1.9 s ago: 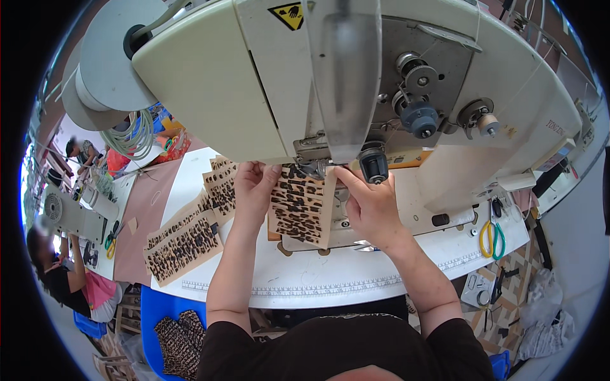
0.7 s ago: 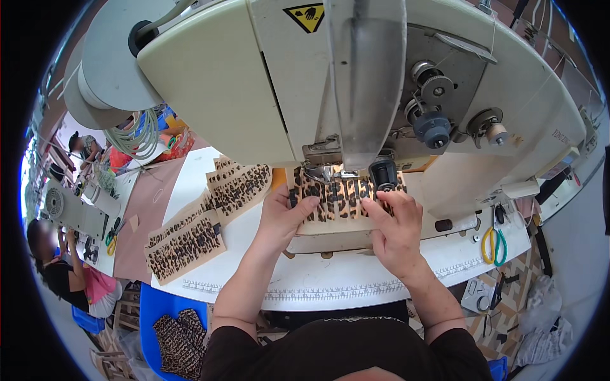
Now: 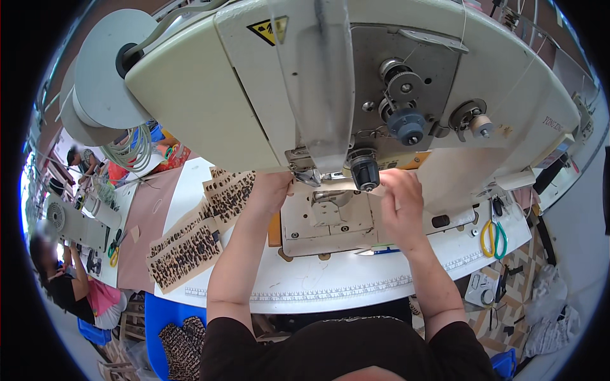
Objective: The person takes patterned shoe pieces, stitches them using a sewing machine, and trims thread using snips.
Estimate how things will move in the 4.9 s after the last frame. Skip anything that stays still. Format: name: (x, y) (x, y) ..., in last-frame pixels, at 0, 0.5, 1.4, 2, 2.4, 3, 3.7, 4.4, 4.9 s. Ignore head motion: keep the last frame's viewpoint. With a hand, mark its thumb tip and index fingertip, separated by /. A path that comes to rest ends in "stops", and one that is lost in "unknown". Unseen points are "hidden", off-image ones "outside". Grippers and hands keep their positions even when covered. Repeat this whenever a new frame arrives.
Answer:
leopard-print shoe piece with beige backing: (338, 180) (343, 208) (330, 202) (336, 187) (293, 189) (299, 198) (322, 207) (327, 202) (326, 188)
left hand: (298, 166)/(300, 154) (303, 154)/(305, 151) (316, 217)/(315, 197) (308, 202)/(317, 193) (299, 152)/(299, 141) (272, 174)/(266, 166) (291, 204)/(290, 192) (299, 209)/(289, 198) (295, 178)/(287, 169)
right hand: (388, 191)/(381, 177) (372, 174)/(368, 161) (366, 207)/(364, 202) (365, 187)/(376, 173) (368, 177)/(372, 175) (356, 201)/(337, 182) (348, 234)/(356, 197) (369, 226)/(354, 209) (372, 208)/(361, 192)

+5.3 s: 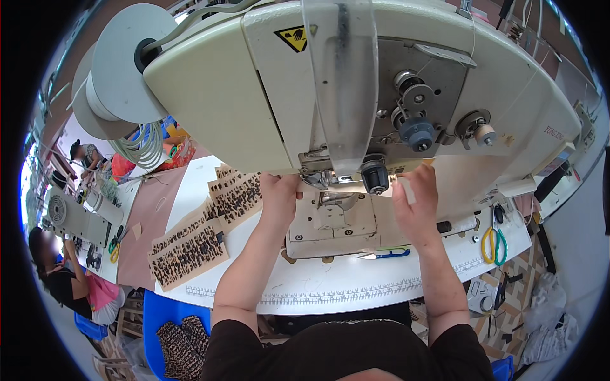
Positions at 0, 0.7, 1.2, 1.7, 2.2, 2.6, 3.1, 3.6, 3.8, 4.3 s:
leopard-print shoe piece with beige backing: (341, 187) (338, 219) (330, 212) (341, 197) (340, 188) (303, 196) (308, 199) (305, 204) (315, 212) (336, 210)
left hand: (300, 162)/(298, 154) (317, 194)/(318, 181) (309, 189)/(306, 167) (320, 215)/(329, 211) (313, 195)/(316, 186) (291, 167)/(288, 153) (281, 180)/(274, 178) (296, 158)/(293, 148) (286, 181)/(287, 165) (315, 225)/(298, 204)
right hand: (400, 186)/(399, 171) (387, 216)/(382, 211) (378, 210)/(375, 203) (385, 199)/(388, 188) (383, 179)/(391, 174) (385, 185)/(385, 178) (373, 181)/(381, 178) (362, 217)/(366, 211) (380, 222)/(366, 216) (394, 203)/(385, 193)

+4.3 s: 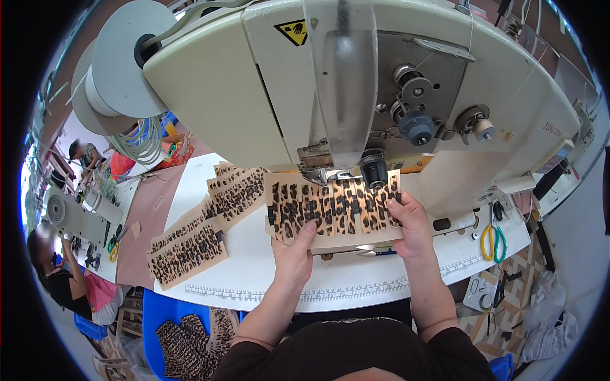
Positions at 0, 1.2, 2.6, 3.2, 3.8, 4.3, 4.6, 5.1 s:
leopard-print shoe piece with beige backing: (334, 208) (340, 184) (334, 212) (329, 204) (317, 186) (295, 195) stops
left hand: (313, 223)/(296, 201) (299, 179)/(300, 170) (286, 217)/(289, 201) (280, 199)/(286, 190) (276, 166)/(281, 160) (280, 201)/(280, 180) (289, 214)/(279, 192) (234, 196)/(276, 182)
right hand: (392, 200)/(383, 191) (390, 162)/(387, 148) (392, 209)/(391, 205) (388, 202)/(387, 199) (384, 173)/(386, 166) (372, 172)/(377, 167) (372, 194)/(377, 181) (357, 204)/(345, 181)

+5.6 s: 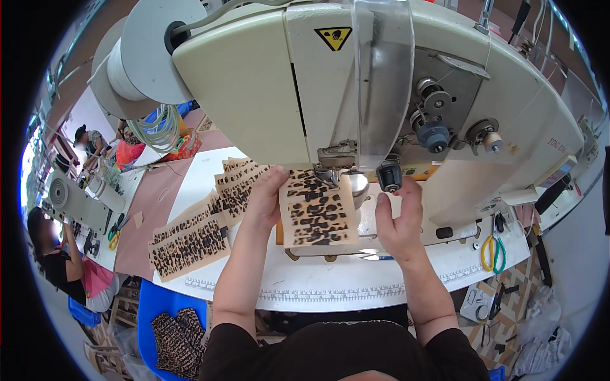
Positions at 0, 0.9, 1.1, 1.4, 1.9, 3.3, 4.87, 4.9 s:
leopard-print shoe piece with beige backing: (315, 202) (332, 214) (333, 209) (335, 211) (335, 194) (351, 215) (306, 196) (307, 195)
left hand: (288, 170)/(298, 167) (309, 232)/(300, 211) (311, 229)/(300, 208) (311, 228)/(299, 206) (312, 200)/(307, 187) (319, 229)/(321, 213) (310, 210)/(304, 191) (312, 213)/(304, 192)
right hand: (384, 198)/(387, 183) (385, 201)/(381, 187) (386, 195)/(383, 184) (388, 194)/(385, 184) (387, 176)/(382, 174) (411, 198)/(411, 188) (378, 188)/(386, 179) (379, 189)/(389, 178)

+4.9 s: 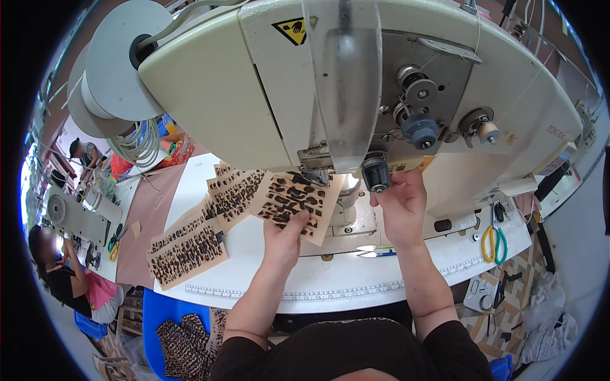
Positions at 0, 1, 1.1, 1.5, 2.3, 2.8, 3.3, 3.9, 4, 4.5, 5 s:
leopard-print shoe piece with beige backing: (298, 195) (308, 204) (307, 205) (317, 209) (315, 187) (352, 191) (354, 209) stops
left hand: (304, 214)/(295, 193) (283, 209)/(290, 197) (293, 215)/(294, 202) (306, 228)/(296, 209) (304, 189)/(299, 178) (289, 180)/(299, 174) (325, 235)/(328, 221) (317, 230)/(315, 210) (317, 229)/(314, 207) (316, 229)/(313, 206) (306, 229)/(309, 210)
right hand: (372, 186)/(381, 174) (374, 187)/(380, 171) (375, 188)/(382, 171) (373, 206)/(384, 174) (377, 172)/(372, 161) (383, 178)/(381, 165) (433, 176)/(424, 161) (415, 205)/(412, 190) (414, 205)/(412, 191) (416, 211)/(415, 198) (410, 217)/(408, 204)

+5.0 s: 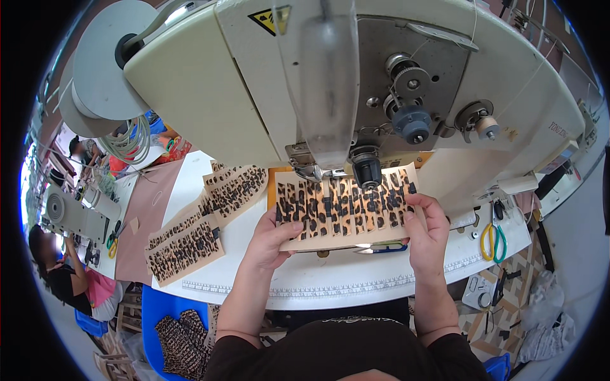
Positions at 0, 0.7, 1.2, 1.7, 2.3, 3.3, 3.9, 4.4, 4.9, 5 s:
leopard-print shoe piece with beige backing: (346, 207) (345, 197) (341, 184) (324, 181) (296, 186) (298, 202) (297, 192) (296, 177) (345, 196) (350, 198)
left hand: (301, 226)/(305, 206) (300, 209)/(304, 195) (294, 180)/(297, 171) (286, 164)/(293, 153) (299, 196)/(295, 184) (297, 220)/(287, 201) (296, 200)/(287, 185) (290, 172)/(288, 163) (312, 137)/(318, 133) (298, 137)/(307, 134)
right hand: (409, 214)/(407, 200) (407, 200)/(407, 186) (402, 172)/(402, 162) (385, 175)/(387, 168) (368, 195)/(365, 191) (353, 210)/(352, 192) (358, 200)/(353, 185) (394, 174)/(390, 170) (400, 136)/(399, 131) (402, 148)/(400, 136)

